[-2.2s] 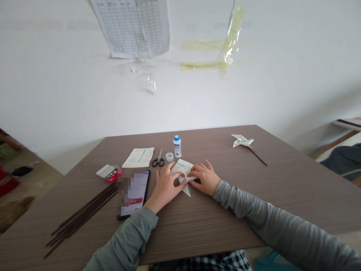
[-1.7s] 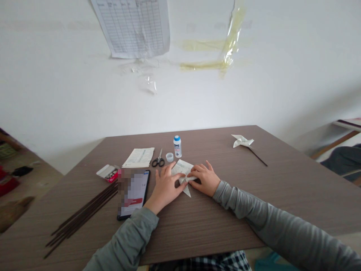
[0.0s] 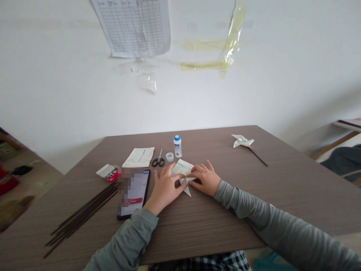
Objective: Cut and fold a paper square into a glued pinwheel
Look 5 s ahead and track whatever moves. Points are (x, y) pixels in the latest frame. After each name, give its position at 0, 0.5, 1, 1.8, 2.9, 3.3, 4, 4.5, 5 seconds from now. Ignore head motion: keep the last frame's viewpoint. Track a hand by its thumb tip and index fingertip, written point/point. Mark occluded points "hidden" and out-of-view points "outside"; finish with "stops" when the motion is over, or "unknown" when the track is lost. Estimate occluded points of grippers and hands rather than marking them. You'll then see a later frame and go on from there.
left hand: (184, 184)/(185, 179) (183, 185)/(185, 179) (184, 184)/(184, 178) (183, 185)/(185, 178) (178, 182)/(176, 173) (176, 182)/(177, 172) (176, 178)/(180, 168) (176, 182)/(180, 173) (177, 183)/(182, 173)
right hand: (188, 182)/(184, 178) (188, 182)/(184, 178) (188, 182)/(184, 178) (189, 183)/(184, 179) (189, 179)/(184, 174) (197, 170)/(189, 166) (195, 176)/(188, 173) stops

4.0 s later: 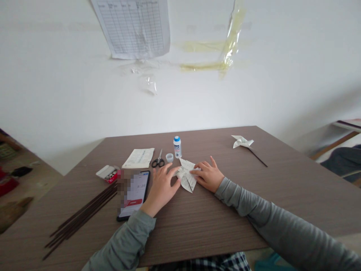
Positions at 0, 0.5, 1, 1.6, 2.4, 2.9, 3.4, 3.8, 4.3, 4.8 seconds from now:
white glue bottle with blue top: (178, 148) (178, 148) (178, 148) (178, 148) (177, 147) (194, 146) (205, 151) (201, 153) (193, 159) (191, 161)
left hand: (176, 178)/(180, 169) (176, 183)/(180, 174) (177, 184)/(182, 173) (176, 183)/(180, 174) (169, 180)/(173, 174) (168, 181)/(173, 175) (173, 180)/(176, 175) (178, 182)/(178, 175) stops
right hand: (195, 176)/(188, 173) (195, 176)/(189, 174) (195, 174)/(189, 173) (191, 157)/(178, 153) (187, 154)/(171, 149) (199, 150)/(188, 145) (201, 154)/(199, 146) (191, 157)/(196, 160) (187, 166)/(191, 164) (183, 167)/(192, 168)

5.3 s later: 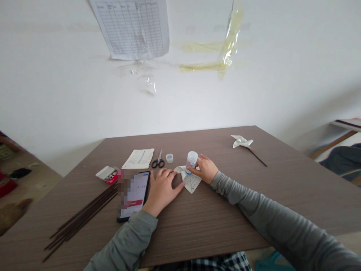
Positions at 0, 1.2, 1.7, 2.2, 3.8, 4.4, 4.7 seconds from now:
white glue bottle with blue top: (191, 161) (198, 156) (197, 161) (199, 152) (200, 151) (186, 145) (179, 145)
right hand: (185, 169)/(192, 169) (189, 161)/(192, 162) (188, 167)/(186, 157) (197, 161)/(192, 148) (198, 157)/(200, 150) (184, 152)/(186, 145) (176, 152)/(178, 145)

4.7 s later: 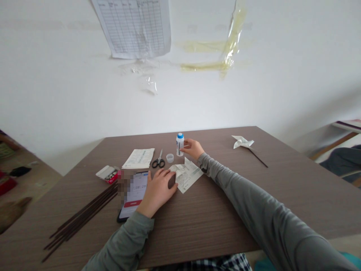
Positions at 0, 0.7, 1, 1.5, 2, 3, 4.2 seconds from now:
left hand: (173, 183)/(176, 174) (172, 183)/(176, 175) (172, 183)/(176, 174) (178, 182)/(181, 173) (182, 186)/(185, 175) stops
right hand: (177, 151)/(179, 145) (175, 155)/(175, 146) (184, 152)/(183, 143) (195, 173)/(191, 174) (191, 184)/(190, 182) (189, 186)/(189, 180) (191, 180)/(189, 183)

